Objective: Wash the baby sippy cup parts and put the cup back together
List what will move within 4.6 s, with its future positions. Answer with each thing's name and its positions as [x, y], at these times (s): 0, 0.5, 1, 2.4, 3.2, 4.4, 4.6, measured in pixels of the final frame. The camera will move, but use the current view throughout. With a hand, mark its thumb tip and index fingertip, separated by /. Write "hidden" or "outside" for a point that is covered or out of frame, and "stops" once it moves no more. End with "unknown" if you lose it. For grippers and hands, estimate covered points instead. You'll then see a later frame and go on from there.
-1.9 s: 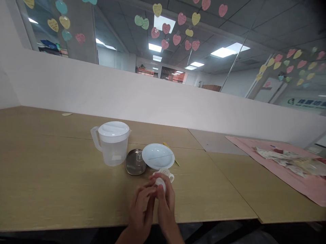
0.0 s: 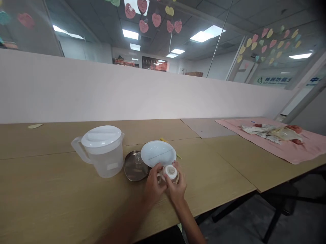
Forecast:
left hand: [166, 180]/[161, 165] [167, 180]/[163, 170] [168, 179]/[161, 169] [166, 178]/[162, 168] [166, 178]/[166, 173] [169, 181]/[162, 159] [169, 182]/[162, 159]
right hand: [166, 174]/[172, 166] [168, 175]/[173, 168] [165, 175]/[172, 163] [170, 171]/[168, 162] [170, 167]/[160, 168] [168, 166]/[164, 172] [167, 166]/[165, 174]

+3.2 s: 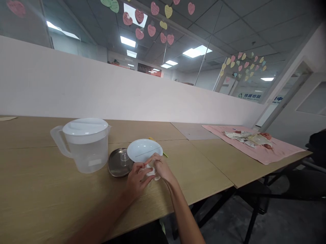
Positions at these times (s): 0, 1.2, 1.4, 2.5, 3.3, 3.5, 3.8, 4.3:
left hand: [151, 175]/[152, 170] [153, 178]/[148, 157] [153, 179]/[149, 156] [154, 181]/[149, 165] [155, 179]/[147, 159] [155, 179]/[147, 158] [153, 178]/[147, 162] [152, 177]/[147, 165]
right hand: [155, 164]/[145, 165] [153, 163]/[149, 168] [153, 163]/[150, 170] [155, 160]/[157, 155] [152, 167]/[152, 158] [151, 170]/[155, 160] [156, 170]/[157, 161] [149, 170]/[152, 159]

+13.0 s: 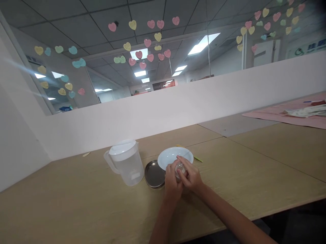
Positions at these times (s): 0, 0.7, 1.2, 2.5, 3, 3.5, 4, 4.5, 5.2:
left hand: [182, 173]/[179, 161] [183, 175]/[172, 161] [186, 177]/[174, 160] [183, 176]/[174, 163] [183, 176]/[174, 163] [183, 176]/[173, 163] [182, 177]/[173, 163] [184, 177]/[175, 164] [185, 177]/[170, 161]
right hand: [179, 171]/[177, 158] [179, 169]/[179, 158] [180, 170]/[181, 157] [181, 169]/[179, 165] [177, 174]/[178, 167] [178, 172]/[176, 166] [177, 176]/[175, 167] [179, 175]/[174, 169] [180, 167]/[175, 163]

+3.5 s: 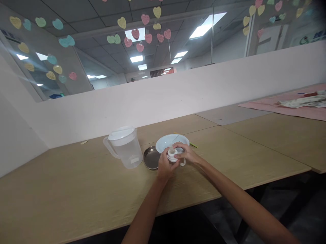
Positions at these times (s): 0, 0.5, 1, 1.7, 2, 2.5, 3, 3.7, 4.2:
white sippy cup lid with spout: [173, 155] [173, 154] [174, 154] [175, 153] [178, 146] [191, 135] [189, 134] [184, 139] [183, 139]
right hand: [174, 156]/[172, 150] [173, 159]/[171, 152] [175, 158]/[171, 153] [176, 151]/[172, 148] [177, 153]/[173, 143] [191, 133]/[192, 131] [187, 136]/[188, 133] [180, 142]/[184, 137] [181, 141]/[185, 143]

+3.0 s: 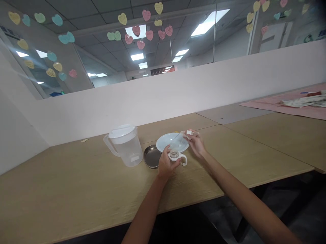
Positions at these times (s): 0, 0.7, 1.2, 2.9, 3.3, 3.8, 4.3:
translucent plastic pitcher with white lid: [126, 146] [126, 146] [126, 146] [126, 146] [127, 143] [134, 140] [141, 138]
white sippy cup lid with spout: [190, 133] [184, 138] [184, 138] [185, 142] [184, 144] stops
left hand: [180, 159]/[170, 146] [180, 159]/[170, 146] [180, 159]/[171, 146] [180, 160]/[169, 147] [145, 151]/[124, 149] unknown
right hand: [187, 135]/[189, 132] [180, 141]/[184, 136] [181, 140]/[186, 142] [182, 142]/[184, 139] [185, 142]/[184, 143] stops

